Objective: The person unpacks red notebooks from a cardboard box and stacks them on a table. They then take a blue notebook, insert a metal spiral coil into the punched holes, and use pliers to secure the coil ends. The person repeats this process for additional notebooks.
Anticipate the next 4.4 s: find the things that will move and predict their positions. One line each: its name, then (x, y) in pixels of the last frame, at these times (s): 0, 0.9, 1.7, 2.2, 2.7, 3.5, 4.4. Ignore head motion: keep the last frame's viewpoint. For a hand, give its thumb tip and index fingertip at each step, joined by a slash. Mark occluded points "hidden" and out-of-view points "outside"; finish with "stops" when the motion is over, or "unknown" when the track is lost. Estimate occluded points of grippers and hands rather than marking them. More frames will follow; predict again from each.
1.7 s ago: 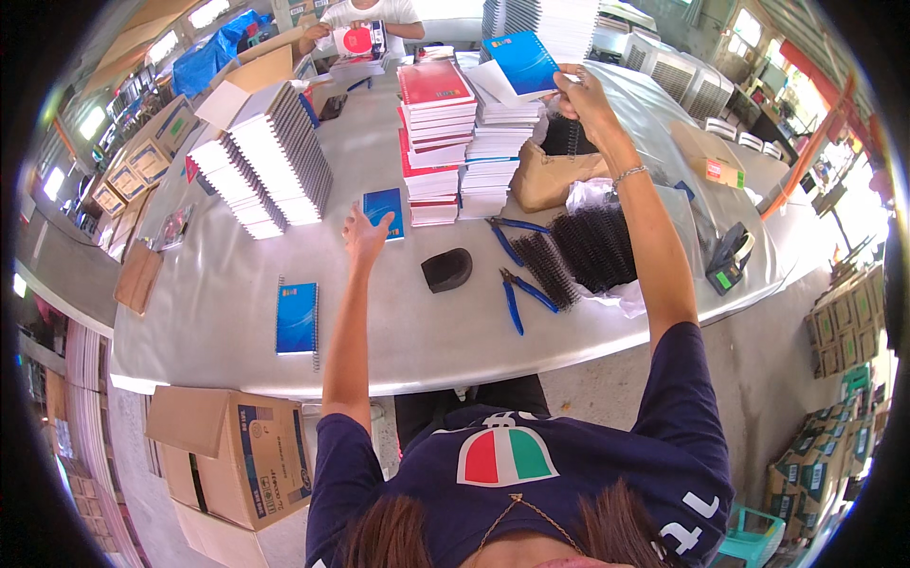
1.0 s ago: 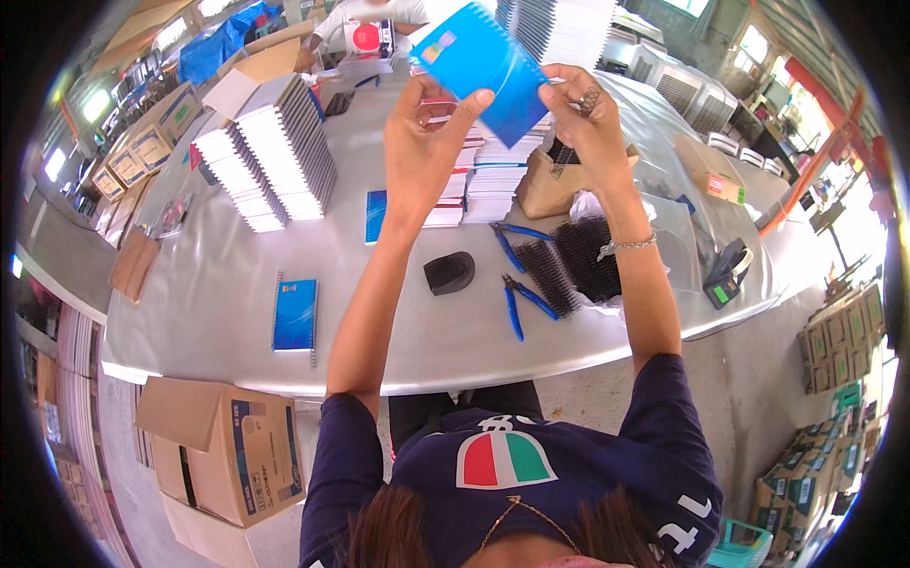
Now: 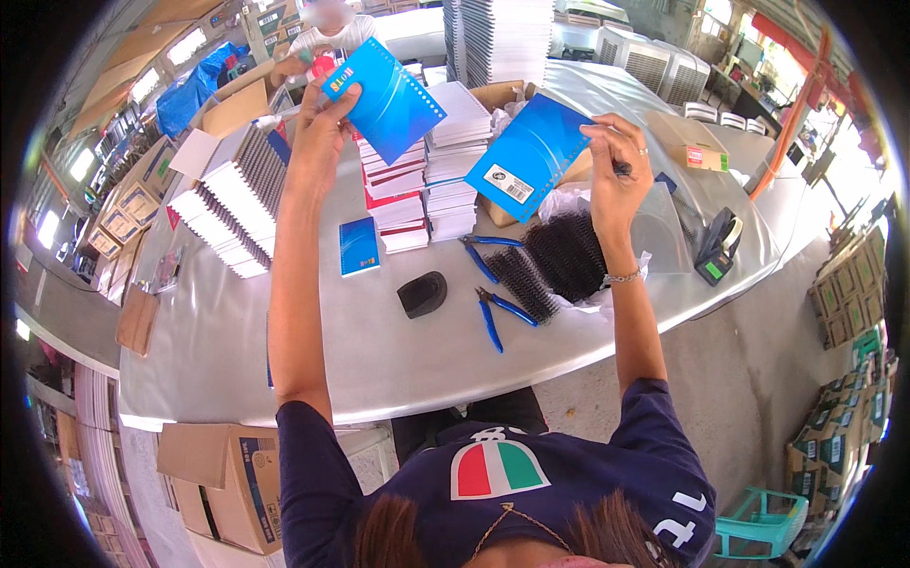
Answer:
blue punched front cover: (384, 101) (338, 107) (407, 86) (433, 99) (457, 110) stops
blue and white back cover with barcode: (529, 156) (581, 140) (581, 144) (579, 159) (579, 166) (577, 167) (568, 168)
small bundle of white pages: hidden hidden hidden hidden hidden (435, 110) (432, 92)
left hand: (355, 86)/(342, 71) (299, 103)/(294, 89) (391, 65)/(385, 55) (423, 75)/(419, 53) (453, 137)/(479, 106) (454, 122)/(472, 100) (446, 100)/(448, 77)
right hand: (590, 136)/(584, 127) (603, 152)/(608, 142) (586, 185)/(587, 185) (581, 200)/(579, 193) (582, 208)/(581, 201) (580, 211)/(580, 201) (576, 209)/(571, 200)

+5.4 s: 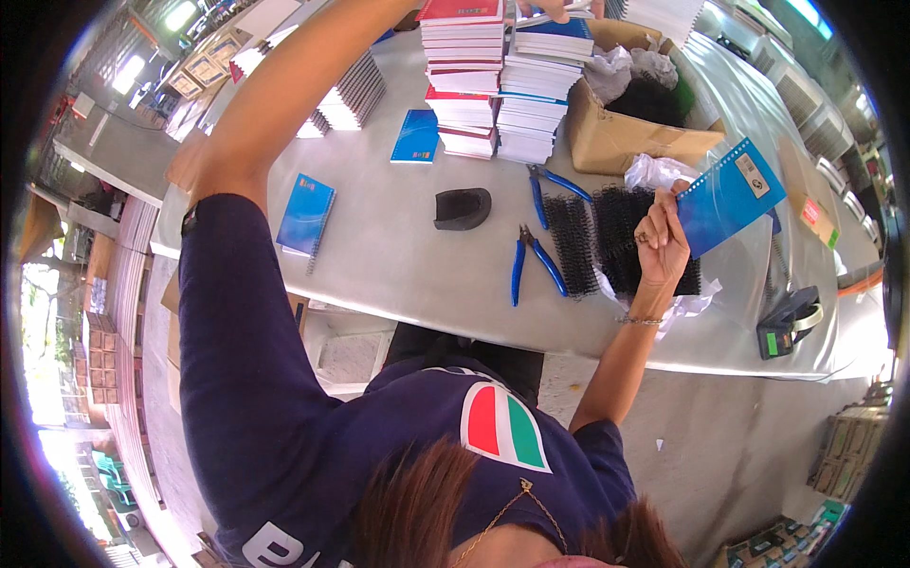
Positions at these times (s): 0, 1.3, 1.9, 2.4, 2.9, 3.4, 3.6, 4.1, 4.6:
blue and white back cover with barcode: (727, 196) (705, 172) (561, 171) (424, 255) hidden hidden hidden hidden hidden
blue notebook: (415, 136) (425, 134) (367, 193) (424, 264) (420, 253) (409, 262) (408, 264) (399, 296) (386, 307)
left hand: (561, 25)/(594, 14) (424, 152)/(397, 145) (357, 208)/(351, 189) (399, 266)/(401, 246) (405, 257)/(418, 235) (416, 270)/(408, 253) (426, 277)/(406, 257) (411, 310)/(394, 309) (401, 316)/(380, 322)
right hand: (674, 211)/(678, 186) (669, 200)/(667, 171) (608, 203)/(608, 192) (473, 265)/(455, 243) (465, 280)/(448, 236) (448, 276)/(456, 235) (489, 265)/(501, 232) (461, 314)/(460, 300) (449, 333)/(445, 321)

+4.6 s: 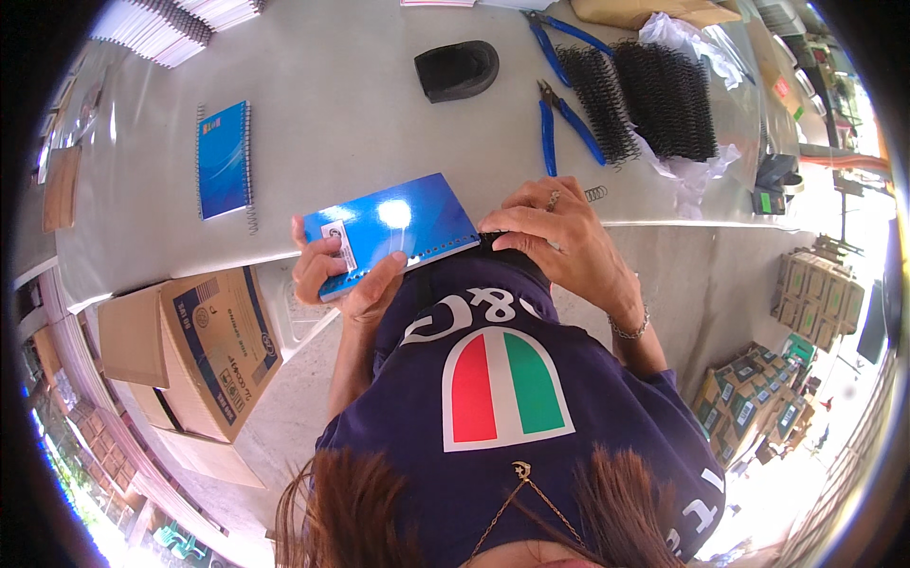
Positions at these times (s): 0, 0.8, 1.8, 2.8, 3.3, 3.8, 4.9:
blue notebook: (391, 234) (378, 195) (367, 179) (411, 168) (414, 174) (417, 176) (424, 174)
black spiral coil: (540, 216) (509, 168) (491, 190) (448, 175) (454, 184) (448, 180) (439, 173)
black rubber pad: (456, 71) (456, 71) (470, 167) (484, 161) (470, 157) (456, 177) (424, 155)
left hand: (413, 237)/(395, 258) (404, 198)/(367, 189) (407, 184)/(298, 143) (405, 174)/(359, 125) (400, 174)/(366, 123) (392, 172)/(369, 127) (397, 174)/(377, 125)
right hand: (498, 242)/(489, 228) (454, 186)/(461, 169) (519, 168)/(505, 170) (495, 181)/(513, 165) (480, 181)/(508, 165) (493, 176)/(503, 170) (433, 147)/(450, 154)

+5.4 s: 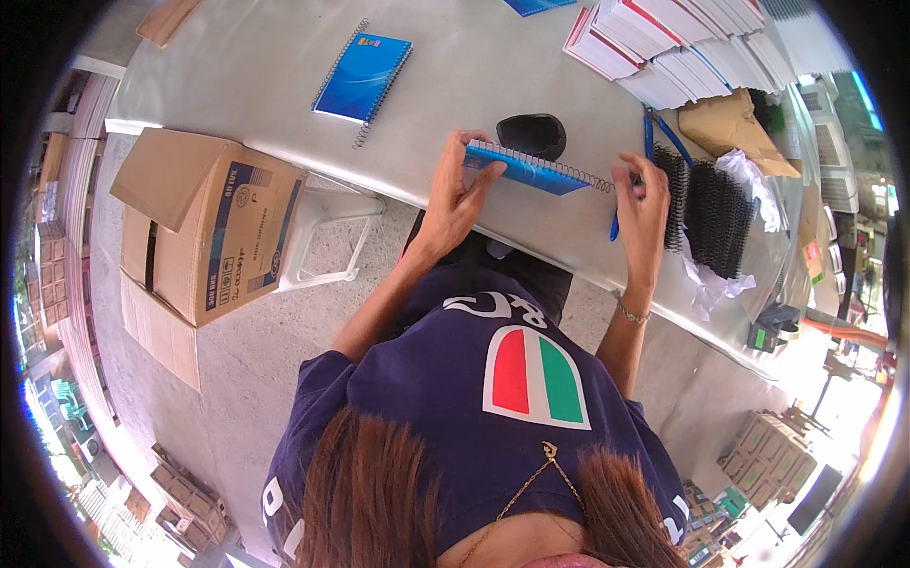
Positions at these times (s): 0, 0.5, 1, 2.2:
blue-handled pliers: (627, 203) (640, 216) (502, 228) (518, 258)
left hand: (499, 168)/(489, 143) (499, 169)/(490, 153) (485, 169)/(489, 156) (483, 189)/(495, 162)
right hand: (607, 172)/(625, 154) (625, 211)/(658, 186) (494, 238)/(508, 187) (535, 231)/(501, 206)

